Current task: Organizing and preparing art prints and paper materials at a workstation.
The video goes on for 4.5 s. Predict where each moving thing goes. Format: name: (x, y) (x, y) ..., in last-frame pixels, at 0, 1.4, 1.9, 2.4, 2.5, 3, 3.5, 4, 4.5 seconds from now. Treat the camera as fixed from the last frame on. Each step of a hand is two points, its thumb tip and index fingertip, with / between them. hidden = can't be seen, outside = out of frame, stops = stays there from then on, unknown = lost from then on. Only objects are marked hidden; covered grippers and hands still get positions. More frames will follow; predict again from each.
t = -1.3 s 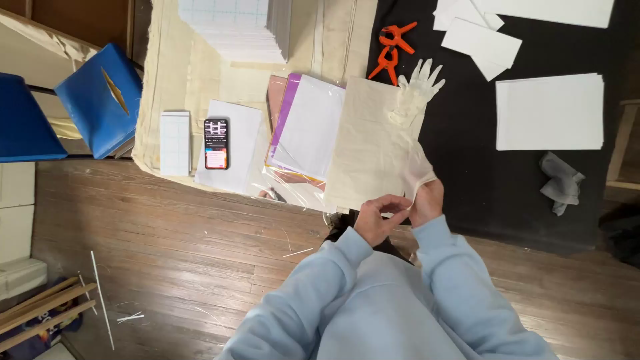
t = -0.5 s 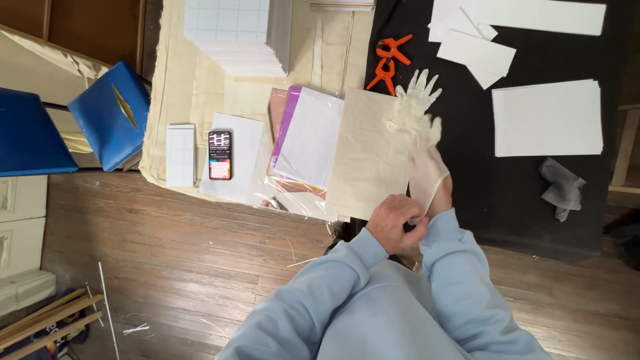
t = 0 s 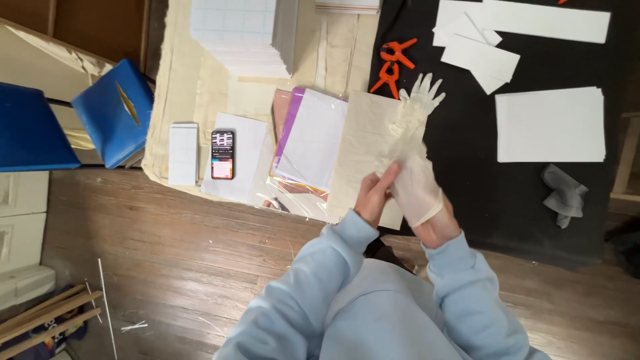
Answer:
left hand: (393, 168)/(403, 177) (381, 192)/(375, 189) (392, 211)/(393, 204) (395, 208)/(396, 205) (399, 207)/(400, 201) (403, 211)/(401, 204) (411, 213)/(403, 209) (418, 220)/(412, 216) (425, 233)/(420, 229)
right hand: (426, 176)/(405, 161) (400, 197)/(415, 189) (406, 183)/(399, 186) (409, 180)/(390, 173) (412, 182)/(400, 170) (414, 172)/(407, 162) (410, 169)/(394, 177) (416, 166)/(402, 160) (445, 149)/(423, 139)

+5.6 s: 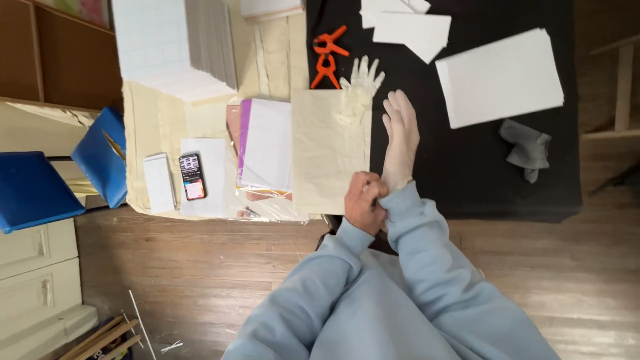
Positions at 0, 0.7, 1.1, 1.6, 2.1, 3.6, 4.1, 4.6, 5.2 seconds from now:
left hand: (380, 198)/(381, 192) (397, 187)/(400, 180) (319, 193)/(318, 186) (311, 161)/(310, 151) (312, 144)/(315, 142) (278, 131)/(280, 120) (280, 116)/(291, 114) (248, 95)/(265, 74) (252, 88)/(281, 73)
right hand: (398, 111)/(398, 91) (381, 118)/(392, 107) (331, 114)/(339, 105) (325, 104)/(325, 99) (297, 139)/(299, 134) (263, 149)/(267, 144) (268, 168)/(271, 164) (270, 177)/(274, 174) (270, 194)/(272, 190)

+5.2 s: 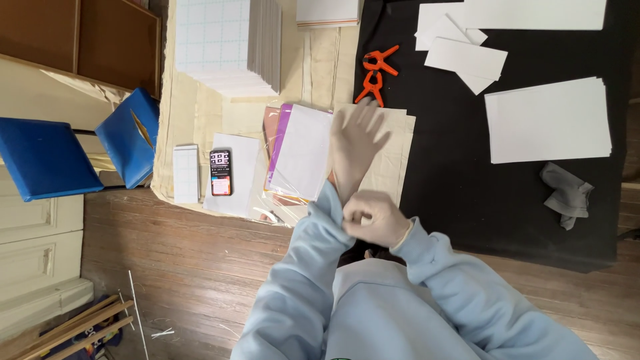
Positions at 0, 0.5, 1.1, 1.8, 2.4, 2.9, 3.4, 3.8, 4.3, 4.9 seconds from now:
stack of white paper sheets: (548, 120) (548, 120) (548, 120) (548, 120) (548, 120) (549, 126) (547, 128) (550, 126) (561, 123) (583, 130)
left hand: (341, 110)/(368, 98) (355, 104)/(355, 85) (397, 125)/(384, 100) (403, 180)/(413, 159) (477, 168)/(465, 164) (500, 152)/(471, 142) (488, 149)/(472, 147) (489, 149)/(476, 146) (500, 147)/(486, 143) (532, 153)/(522, 152)
right hand: (346, 222)/(351, 220) (368, 195)/(370, 190) (388, 170)/(390, 163) (377, 183)/(379, 174) (547, 176)/(553, 172) (563, 150)/(596, 137) (587, 144)/(597, 139) (591, 144)/(600, 140) (597, 140)/(598, 136) (614, 160)/(619, 150)

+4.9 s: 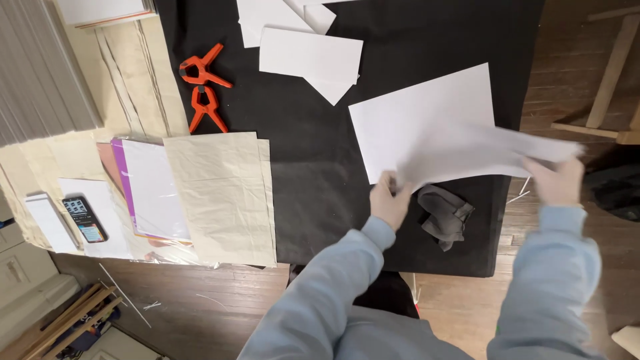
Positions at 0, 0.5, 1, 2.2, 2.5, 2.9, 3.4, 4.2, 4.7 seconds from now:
stack of white paper sheets: (465, 150) (432, 141) (422, 139) (433, 172) (433, 162) (439, 145) (434, 135) (417, 121) (403, 130)
glossy white sheet: hidden hidden hidden hidden hidden hidden hidden (581, 120) (499, 81)
left hand: (410, 184)/(400, 181) (378, 175)/(369, 168) (374, 169)/(355, 156) (363, 160)/(358, 150) (359, 154)/(362, 148) (357, 147)/(356, 138) (361, 143)/(359, 132) (353, 136)/(351, 125) (375, 132)/(370, 122)
right hand: (522, 162)/(529, 147) (493, 149)/(501, 130) (475, 141)/(494, 122) (478, 169)/(485, 176) (476, 173)/(486, 172) (497, 161)/(509, 140) (490, 151)/(494, 135) (614, 173)/(627, 160) (529, 144)/(541, 135)

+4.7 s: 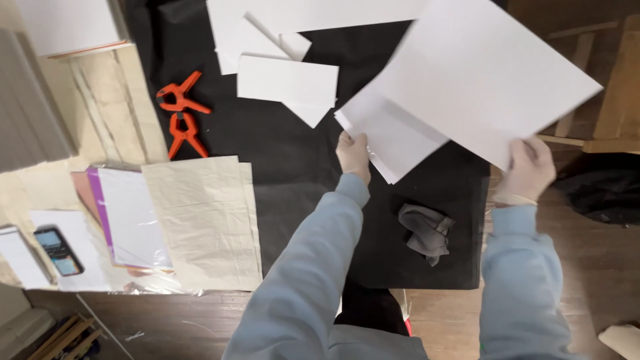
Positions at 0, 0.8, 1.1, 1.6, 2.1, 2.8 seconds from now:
stack of white paper sheets: (392, 132) (449, 97) stops
glossy white sheet: (485, 80) (285, 77) (226, 87) (287, 84) (212, 110) (229, 106)
left hand: (364, 135)/(358, 125) (342, 213)/(324, 197) (300, 283)/(294, 271) (254, 309)/(252, 298) (134, 316)/(126, 308) outside
right hand: (517, 142)/(528, 132) (356, 91)/(358, 84) (290, 108)/(289, 101) (333, 145)/(338, 132) (251, 168)/(255, 154) (285, 238)/(285, 230)

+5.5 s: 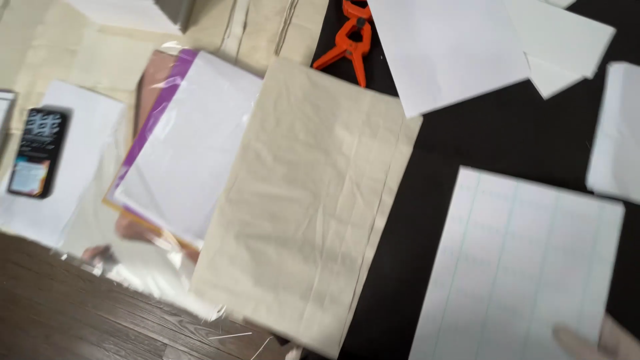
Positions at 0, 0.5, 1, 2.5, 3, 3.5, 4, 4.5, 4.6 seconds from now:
white board with green grid: (520, 275) (498, 244) (512, 257) (503, 325) stops
right hand: (573, 314)/(577, 291) (552, 298)/(545, 277) (571, 320)/(570, 322) outside outside outside outside (412, 204)/(405, 174) (325, 106)/(324, 89)

